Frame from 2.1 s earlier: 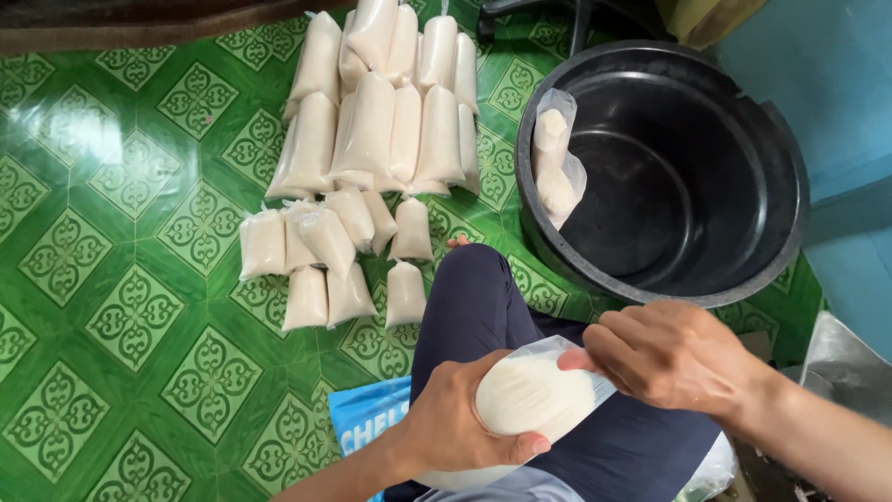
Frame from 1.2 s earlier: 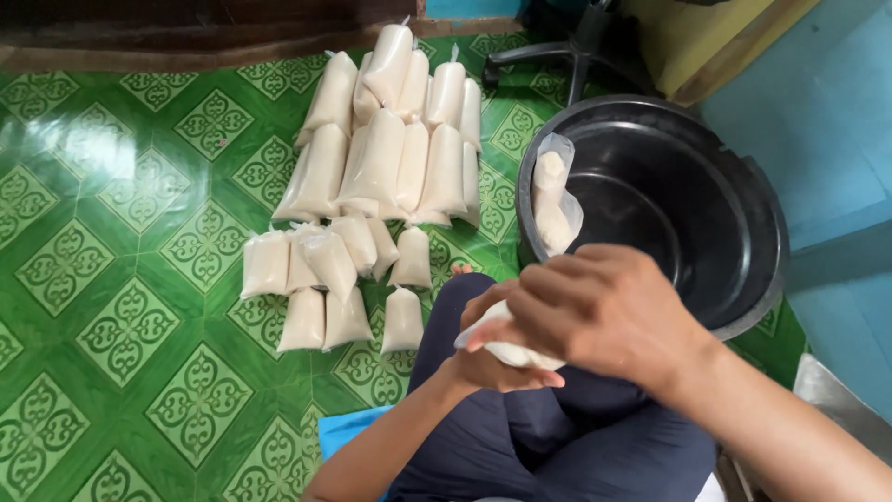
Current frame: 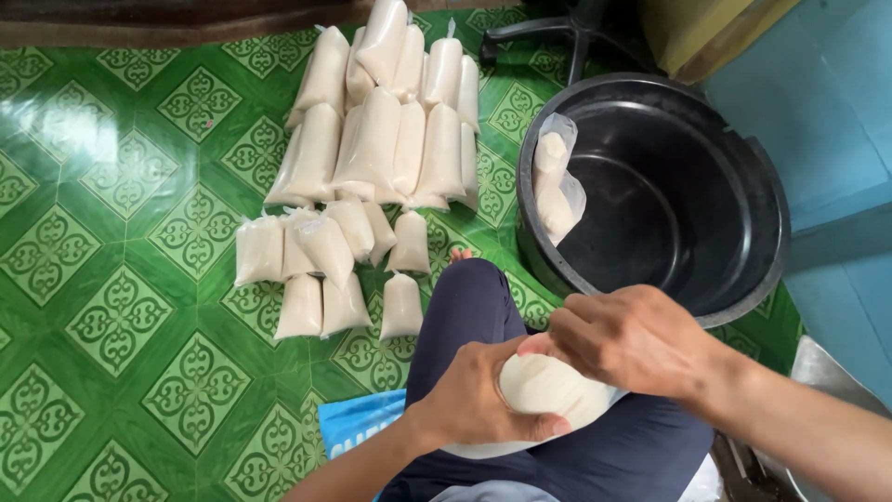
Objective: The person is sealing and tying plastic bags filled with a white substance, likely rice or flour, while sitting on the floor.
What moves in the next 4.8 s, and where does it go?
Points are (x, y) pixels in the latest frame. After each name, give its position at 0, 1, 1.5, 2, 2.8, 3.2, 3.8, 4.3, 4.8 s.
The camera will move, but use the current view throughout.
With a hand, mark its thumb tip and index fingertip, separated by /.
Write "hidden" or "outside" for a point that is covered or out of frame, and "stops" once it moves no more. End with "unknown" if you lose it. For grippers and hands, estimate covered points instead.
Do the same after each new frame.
clear plastic bag of white granules: (546, 393) (508, 299) (499, 293) (497, 291) (509, 300) (507, 273) (508, 270) (497, 283) (499, 277)
left hand: (558, 431)/(557, 362) (520, 327)/(501, 286) (504, 324)/(486, 244) (484, 244)/(487, 248) (480, 287)/(491, 297) (485, 235)/(491, 239) (497, 220)/(502, 214) (509, 271)/(499, 235) (472, 258)/(473, 248)
right hand: (541, 341)/(572, 337) (555, 326)/(566, 231) (539, 273)/(540, 277) (537, 263)/(550, 264) (543, 298)/(556, 298) (546, 248)/(555, 254) (543, 232)/(552, 235) (542, 236)/(551, 239) (545, 243)/(550, 245)

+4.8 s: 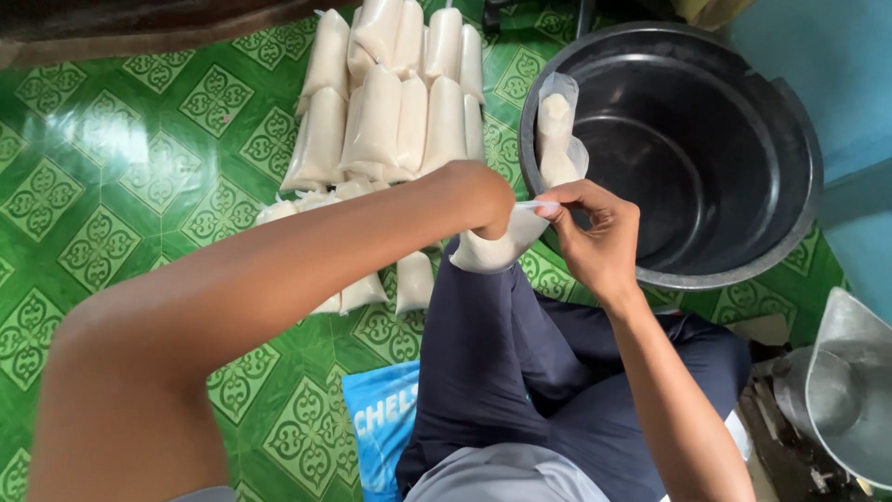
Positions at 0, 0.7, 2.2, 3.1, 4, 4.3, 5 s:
clear plastic bag of white granules: (495, 243) (497, 243) (504, 257) (502, 261) (497, 263) (505, 266) (494, 279)
left hand: (471, 226)/(473, 216) (483, 216)/(474, 216) (489, 226)/(483, 225) (493, 238)/(481, 239) (494, 245)/(475, 241) (485, 245)/(472, 244) (486, 244)/(463, 264)
right hand: (532, 203)/(538, 204) (532, 210)/(534, 209) (517, 232)/(526, 235) (530, 226)/(557, 233) (501, 254)/(541, 250) (524, 228)/(542, 238) (509, 254)/(532, 262)

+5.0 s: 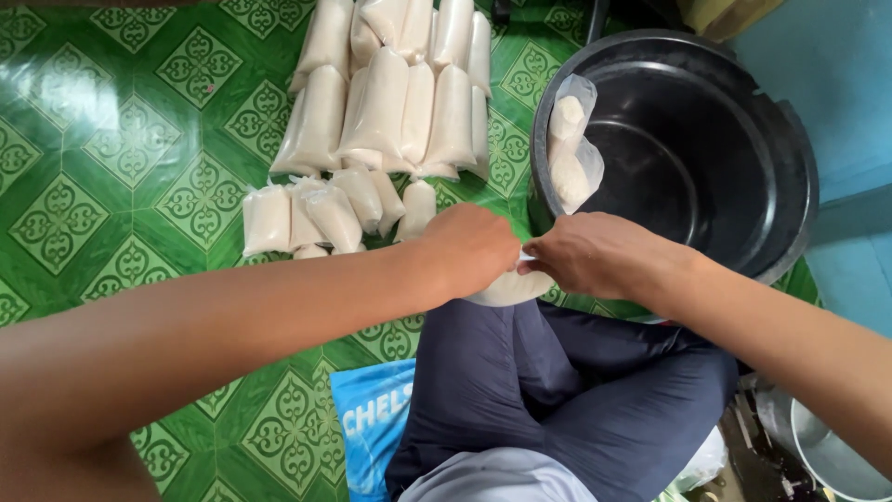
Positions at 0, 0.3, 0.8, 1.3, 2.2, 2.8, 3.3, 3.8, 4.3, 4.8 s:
clear plastic bag of white granules: (511, 284) (513, 285) (525, 295) (519, 296) (523, 337) (519, 328) (534, 291) (576, 350) (668, 476) (524, 340)
left hand: (503, 247)/(480, 268) (485, 260)/(477, 275) (481, 272)/(473, 289) (482, 298)/(471, 316) (511, 313)/(484, 343) (510, 313)/(501, 332) (545, 267)/(529, 264) (750, 423)/(722, 398) (589, 444)/(557, 445) (486, 301)/(474, 305)
right hand: (529, 260)/(552, 269) (524, 264)/(556, 270) (559, 272)/(566, 276) (554, 292)/(562, 308) (537, 311)/(591, 341) (548, 324)/(561, 345) (560, 305)/(561, 306) (535, 378)/(557, 363) (588, 413)/(589, 420) (580, 285)/(558, 286)

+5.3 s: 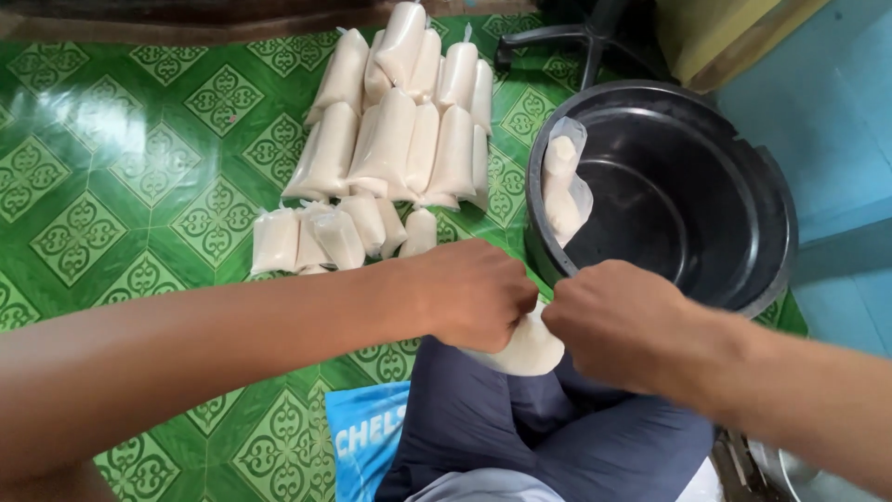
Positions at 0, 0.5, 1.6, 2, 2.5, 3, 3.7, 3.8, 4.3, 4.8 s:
clear plastic bag of white granules: (527, 347) (527, 301) (606, 432) (503, 269) (509, 285) (515, 291) (513, 292) stops
left hand: (506, 305)/(487, 312) (524, 276)/(497, 284) (541, 428)/(520, 417) (487, 277)/(470, 281) (510, 272)/(480, 285) (512, 274)/(487, 296) (512, 275)/(503, 289) (516, 285)/(508, 287) (517, 276)/(513, 275) (528, 278)/(516, 273)
right hand: (584, 323)/(600, 346) (573, 285)/(580, 307) (563, 381)/(556, 363) (536, 272)/(549, 287) (517, 270)/(538, 300) (526, 278)/(544, 311) (542, 267)/(535, 299) (539, 275)/(526, 294) (536, 277)/(521, 264) (530, 275)/(525, 269)

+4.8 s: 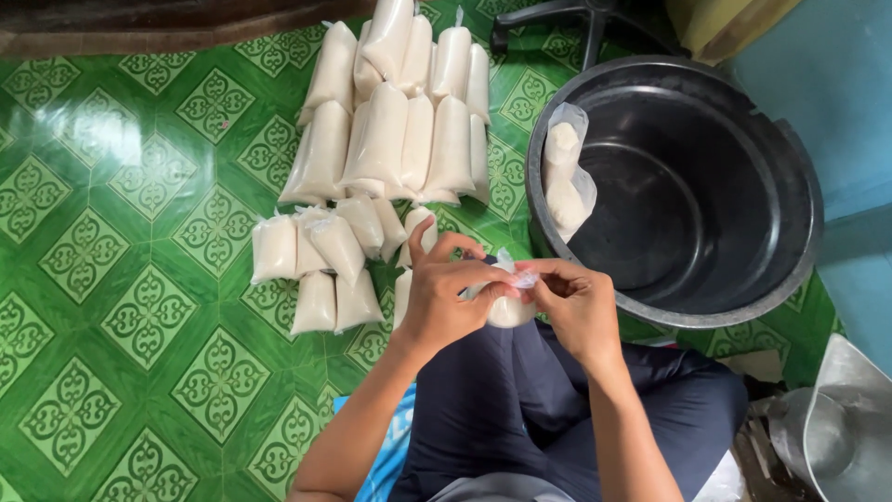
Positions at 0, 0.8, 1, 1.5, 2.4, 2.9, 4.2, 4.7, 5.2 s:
left hand: (520, 284)/(507, 280) (526, 287)/(503, 268) (521, 285)/(507, 262) (516, 288)/(511, 267) (525, 289)/(518, 268) (524, 283)/(529, 273) (512, 283)/(498, 285) (501, 270)/(499, 288) (497, 278)/(483, 286)
right hand: (524, 277)/(519, 271) (524, 277)/(523, 278) (527, 275)/(525, 285) (534, 288)/(526, 290) (530, 301)/(529, 303) (525, 286)/(524, 297) (519, 302)/(525, 296) (525, 290)/(524, 297) (525, 300)/(533, 310)

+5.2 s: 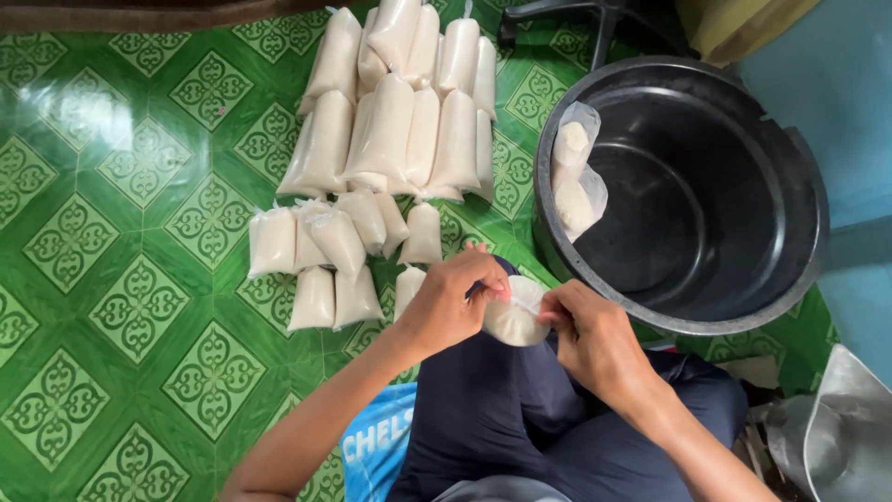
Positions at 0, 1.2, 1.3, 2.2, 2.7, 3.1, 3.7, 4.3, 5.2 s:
left hand: (509, 282)/(495, 290) (526, 307)/(524, 315) (533, 300)/(523, 318) (513, 279)/(495, 300) (510, 286)/(500, 303) (520, 286)/(510, 290) (530, 287)/(521, 284) (532, 286)/(526, 287) (537, 276)/(517, 265)
right hand: (536, 305)/(545, 316) (550, 318)/(543, 311) (544, 305)/(541, 315) (535, 302)/(531, 320) (532, 303)/(534, 312) (529, 281)/(533, 301) (535, 290)/(536, 316) (525, 285)/(529, 282) (540, 289)/(538, 289)

